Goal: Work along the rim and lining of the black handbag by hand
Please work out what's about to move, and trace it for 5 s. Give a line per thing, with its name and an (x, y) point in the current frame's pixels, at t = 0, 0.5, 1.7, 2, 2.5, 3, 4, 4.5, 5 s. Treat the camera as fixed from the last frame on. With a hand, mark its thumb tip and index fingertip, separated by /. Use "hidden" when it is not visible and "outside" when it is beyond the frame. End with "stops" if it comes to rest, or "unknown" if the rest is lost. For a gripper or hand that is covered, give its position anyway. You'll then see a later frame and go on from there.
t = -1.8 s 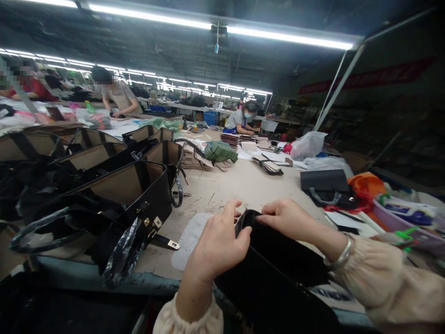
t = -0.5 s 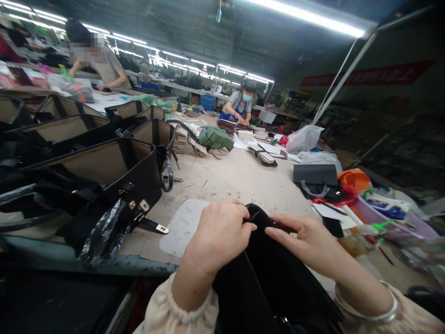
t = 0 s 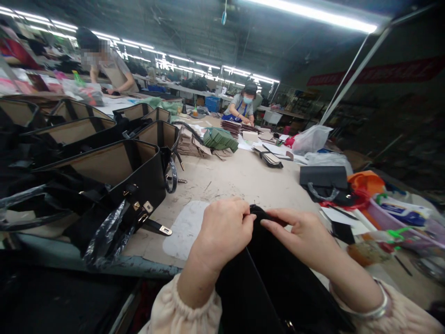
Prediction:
left hand: (252, 215)/(248, 221) (250, 214)/(249, 222) (255, 219)/(257, 214) (255, 215)/(252, 221) (247, 214)/(248, 222) (246, 210)/(245, 216) (253, 211)/(250, 218) stops
right hand: (266, 221)/(261, 218) (262, 215)/(261, 222) (266, 220)/(263, 223) (264, 219)/(260, 221) (265, 220)/(263, 224) (259, 214)/(259, 223) (260, 209)/(271, 221) (263, 218)/(270, 227) (276, 230)/(271, 235)

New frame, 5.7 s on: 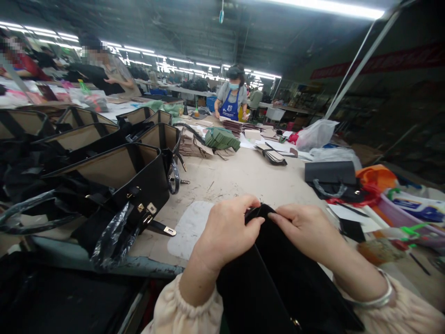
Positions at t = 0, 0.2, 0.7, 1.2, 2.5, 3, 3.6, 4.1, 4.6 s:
black handbag: (281, 283) (275, 281) (273, 307) (260, 315) (252, 221) (244, 214) (274, 273) (276, 279) (279, 286)
left hand: (259, 219)/(260, 208) (254, 224)/(252, 191) (235, 235)/(231, 209) (239, 216)/(246, 214) (251, 204)/(254, 198) (252, 205)/(247, 204) (256, 199)/(256, 201) (252, 196)/(253, 198) (253, 195)/(252, 197)
right hand: (270, 214)/(285, 230) (270, 215)/(281, 230) (269, 215)/(267, 223) (284, 222)/(286, 223) unknown

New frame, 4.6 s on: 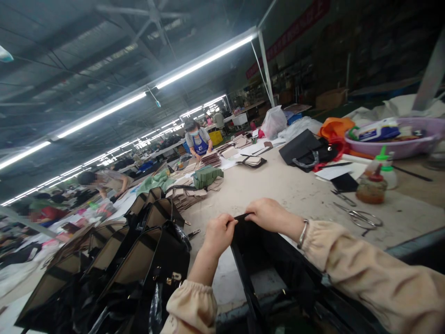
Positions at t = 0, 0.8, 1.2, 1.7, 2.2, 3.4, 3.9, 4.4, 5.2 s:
black handbag: (285, 283) (285, 282) (285, 281) (285, 280) (284, 281) (264, 252) stops
left hand: (234, 221)/(234, 223) (234, 220)/(234, 224) (238, 221)/(235, 213) (239, 217)/(241, 218) (238, 216)/(241, 220) (229, 227)/(229, 221) (229, 225)/(230, 221) (228, 225)/(230, 222) (223, 222)/(232, 220)
right hand: (247, 216)/(248, 217) (247, 214)/(250, 216) (247, 215)/(249, 216) (247, 214)/(249, 217) (245, 214)/(246, 217) (243, 216)/(249, 219) (235, 221)/(236, 222) stops

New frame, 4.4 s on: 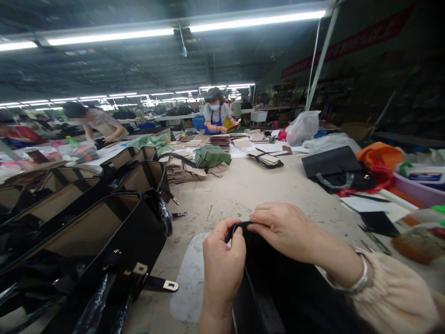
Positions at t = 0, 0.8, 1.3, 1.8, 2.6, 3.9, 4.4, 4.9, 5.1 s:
black handbag: (289, 292) (295, 292) (290, 295) (286, 307) (285, 312) outside outside (275, 277) (276, 268)
left hand: (241, 228)/(242, 223) (234, 221)/(247, 223) (232, 221)/(245, 223) (231, 221)/(241, 224) (228, 222)/(240, 224) (250, 246)/(237, 251) (234, 226)/(226, 243) (243, 217)/(235, 229) (244, 215)/(236, 229)
right hand: (251, 225)/(257, 231) (249, 222)/(254, 228) (244, 221)/(251, 227) (244, 221)/(246, 227) (241, 225)/(244, 229) (283, 250)/(271, 208) (282, 252)/(268, 211) (298, 253)/(283, 212) (302, 254)/(287, 212)

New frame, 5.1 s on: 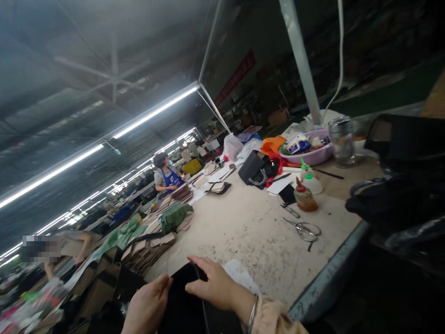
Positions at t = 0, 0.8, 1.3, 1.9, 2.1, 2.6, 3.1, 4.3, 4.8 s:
black handbag: (195, 308) (199, 320) (202, 323) (204, 333) outside outside outside outside outside
left hand: (168, 278)/(167, 293) (174, 275)/(177, 278) (179, 270)/(177, 283) (183, 266)/(185, 275) (187, 269)/(192, 267) (185, 269)/(186, 275) (182, 272)/(185, 278) (169, 292)/(167, 303) (167, 291)/(162, 307)
right hand: (186, 291)/(187, 256) (190, 284)/(191, 256) (193, 280)/(194, 256) (191, 280)/(191, 260) (189, 283)/(189, 261) (185, 289)/(186, 265) (185, 296)/(189, 266) (189, 289)/(191, 266) (187, 292)/(189, 268)

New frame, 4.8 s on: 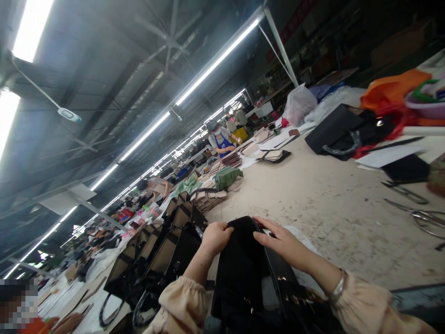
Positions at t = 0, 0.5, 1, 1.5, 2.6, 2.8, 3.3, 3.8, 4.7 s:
black handbag: (261, 283) (253, 272) (251, 264) (253, 264) (259, 268) (254, 268) (254, 269) (260, 277) (257, 289)
left hand: (231, 228)/(229, 237) (231, 224)/(232, 230) (230, 224)/(229, 231) (240, 222)/(242, 216) (249, 220)/(254, 221) (243, 221)/(247, 220) (234, 224)/(237, 225) (230, 229)/(229, 238) (227, 234)/(226, 242)

